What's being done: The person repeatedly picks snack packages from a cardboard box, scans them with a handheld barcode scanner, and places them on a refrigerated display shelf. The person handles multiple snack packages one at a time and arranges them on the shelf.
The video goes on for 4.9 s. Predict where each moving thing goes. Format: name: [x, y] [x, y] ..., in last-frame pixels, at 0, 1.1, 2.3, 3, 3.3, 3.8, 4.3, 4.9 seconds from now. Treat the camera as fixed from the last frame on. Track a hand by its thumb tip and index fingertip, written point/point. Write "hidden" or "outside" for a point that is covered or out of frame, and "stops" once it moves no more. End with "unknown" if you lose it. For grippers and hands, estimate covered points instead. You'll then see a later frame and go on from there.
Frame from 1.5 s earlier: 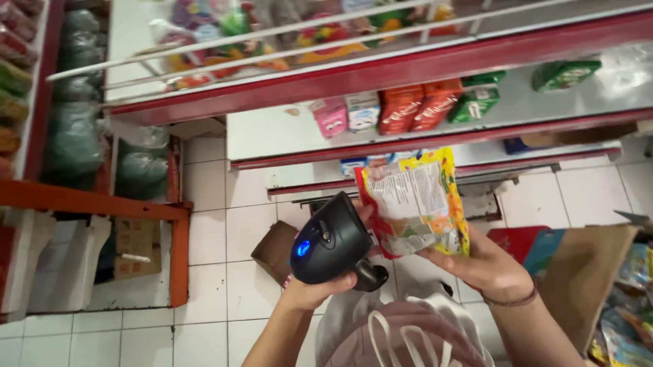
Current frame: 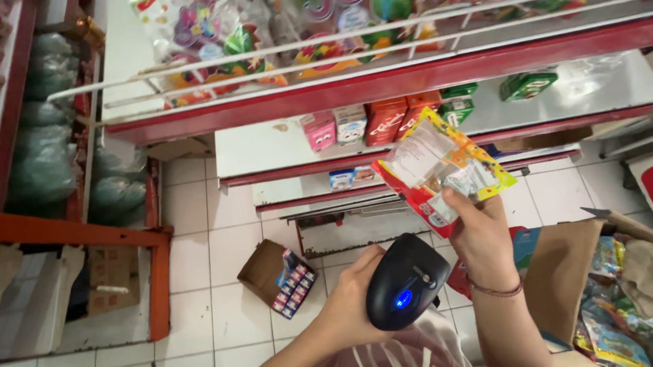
black handheld barcode scanner: [406, 282] [481, 204] outside [482, 170] [455, 222] [465, 266] [513, 298] [535, 295]
small yellow Mini Jelly bag: [443, 171] [538, 128] outside outside stops
blue pudding bag with yellow top: hidden hidden hidden hidden hidden [604, 327] [577, 326] [616, 314]
left hand: [406, 325]/[402, 271] [513, 222]/[525, 179] outside [498, 196]/[489, 163] [466, 245]/[454, 219] [468, 285]/[463, 268] [517, 318]/[509, 300] [545, 319]/[535, 297]
right hand: [447, 191]/[454, 158] [567, 146]/[580, 96] outside [624, 106]/outside [567, 200]/[588, 186] [539, 294]/[551, 286] [536, 325]/[547, 321] [619, 324]/[618, 325]

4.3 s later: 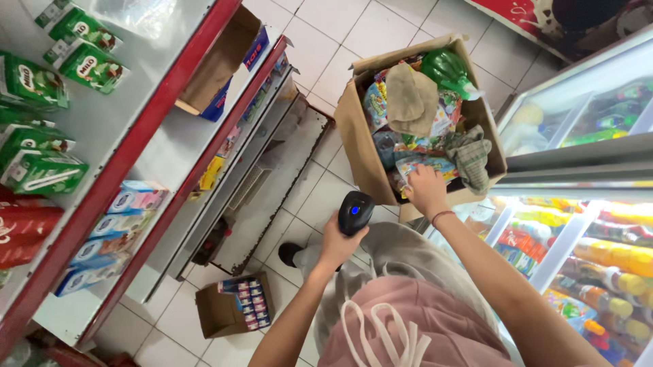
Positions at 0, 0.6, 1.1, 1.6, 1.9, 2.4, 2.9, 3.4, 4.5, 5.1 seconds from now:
black handheld barcode scanner: [355, 212] [366, 196] [312, 213] [210, 307] outside outside outside outside [26, 331] hidden
blue pudding bag with yellow top: [426, 169] [434, 145] [361, 162] [250, 246] [149, 322] [99, 353] [105, 321] outside [85, 110] hidden
left hand: [366, 228]/[355, 215] [383, 211]/[368, 196] [345, 227]/[327, 201] [252, 320]/[237, 307] outside outside outside outside [98, 337]/outside unknown
right hand: [405, 190]/[410, 180] [443, 148]/[446, 146] [398, 141]/[372, 126] [279, 252]/[258, 232] [204, 292]/[188, 280] [125, 363]/[110, 348] [130, 338]/[119, 319] [151, 359]/outside [178, 109]/[110, 32] unknown

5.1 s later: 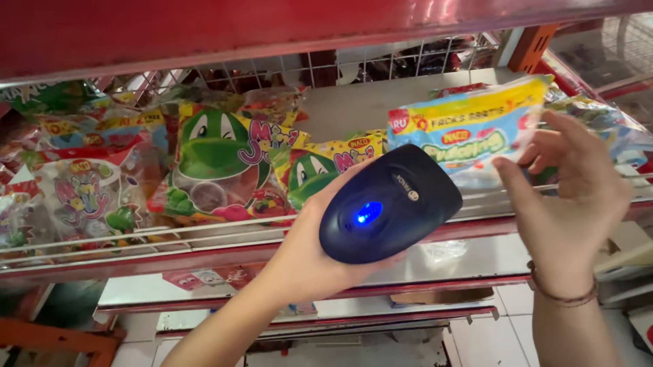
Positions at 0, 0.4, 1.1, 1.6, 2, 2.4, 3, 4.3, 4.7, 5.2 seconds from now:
black handheld barcode scanner: [390, 206] [392, 209] [343, 251] [331, 353] outside outside outside outside outside outside
blue pudding bag with yellow top: [467, 138] [451, 166] stops
blue pudding bag with yellow top: hidden hidden hidden hidden hidden hidden hidden outside [276, 364] [247, 344]
left hand: [404, 259]/[388, 160] [397, 261]/[394, 187] [365, 288]/[351, 236] outside/[335, 337] outside outside outside outside outside outside
right hand: [495, 159]/[550, 109] [488, 164]/[505, 140] [449, 213]/[460, 196] [417, 332]/[424, 319] outside outside outside outside outside outside/[265, 341]

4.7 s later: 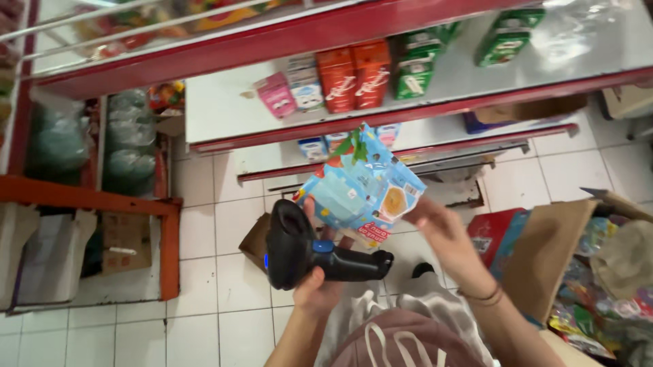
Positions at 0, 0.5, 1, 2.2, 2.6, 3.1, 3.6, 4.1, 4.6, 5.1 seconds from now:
black handheld barcode scanner: [298, 248] [273, 267] [306, 262] [238, 242] [252, 245] [348, 211] outside outside outside [440, 229]
blue pudding bag with yellow top: [361, 188] [324, 173] [311, 171] [297, 183] [299, 175] [400, 142] outside outside outside hidden
left hand: [320, 274]/[305, 206] [303, 273]/[292, 254] [308, 297]/[300, 255] [259, 267]/[255, 214] [291, 267]/[275, 206] [372, 227]/[368, 181] outside outside [634, 67]/outside [448, 256]/[439, 253]
right hand: [415, 218]/[406, 198] [330, 203]/[345, 168] [313, 199]/[328, 169] [341, 171]/[354, 156] [340, 180]/[332, 150] [449, 152]/[454, 114] outside outside outside [538, 194]/[545, 183]

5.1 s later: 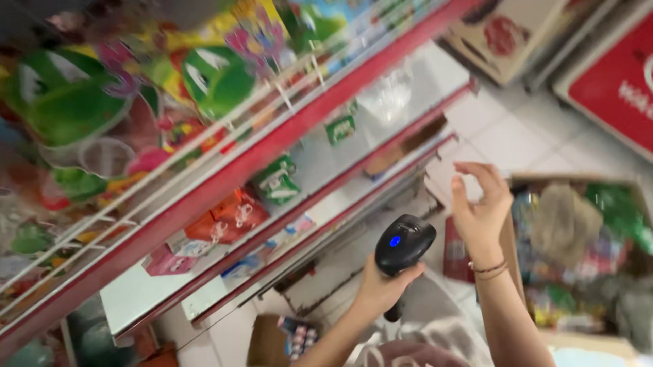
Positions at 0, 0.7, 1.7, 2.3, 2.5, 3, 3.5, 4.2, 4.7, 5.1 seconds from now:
black handheld barcode scanner: [404, 245] [444, 304] [490, 276] [482, 310] [467, 328] [367, 356] outside [335, 366] [336, 282] [368, 221]
red and white Mini Jelly bag: hidden hidden [526, 269] [465, 236] [419, 234] [369, 232] [357, 228] [329, 228] [368, 170] [438, 79]
left hand: [423, 267]/[414, 266] [456, 328]/[447, 328] [508, 298]/[502, 291] [498, 330]/[461, 265] [473, 356]/[454, 297] outside/[356, 347] outside/[321, 364] outside/[327, 335] [368, 307]/[351, 262] [384, 256]/[363, 162]
right hand: [459, 179]/[459, 167] [496, 297]/[501, 285] [560, 267]/[553, 262] [485, 236]/[473, 221] [454, 234]/[427, 232] [376, 254]/[367, 237] [357, 254]/[354, 238] [344, 327]/[322, 276] [396, 242]/[430, 190] [464, 123]/[479, 57]

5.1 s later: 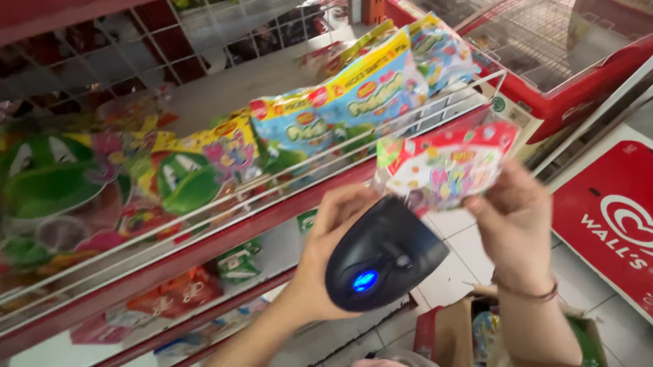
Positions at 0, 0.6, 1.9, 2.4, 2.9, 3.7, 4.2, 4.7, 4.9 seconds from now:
black handheld barcode scanner: [384, 257] [416, 132] [362, 248] [370, 317] outside outside outside outside outside
red and white Mini Jelly bag: [445, 167] [460, 47] [458, 72] hidden hidden hidden hidden hidden hidden
red and white Mini Jelly bag: [553, 344] [553, 344] [553, 344] [553, 344] [553, 344] [528, 362] [523, 350] [498, 344] [431, 346]
left hand: [392, 292]/[388, 207] [427, 193]/[429, 138] [377, 277]/[367, 242] [380, 343]/[376, 328] outside outside outside outside outside
right hand: [465, 196]/[478, 153] [486, 62]/[493, 26] [530, 175]/[525, 158] [466, 320]/[466, 307] outside [528, 357]/[524, 353] [517, 366]/[512, 365] outside/[502, 345] [457, 363]/[452, 355]

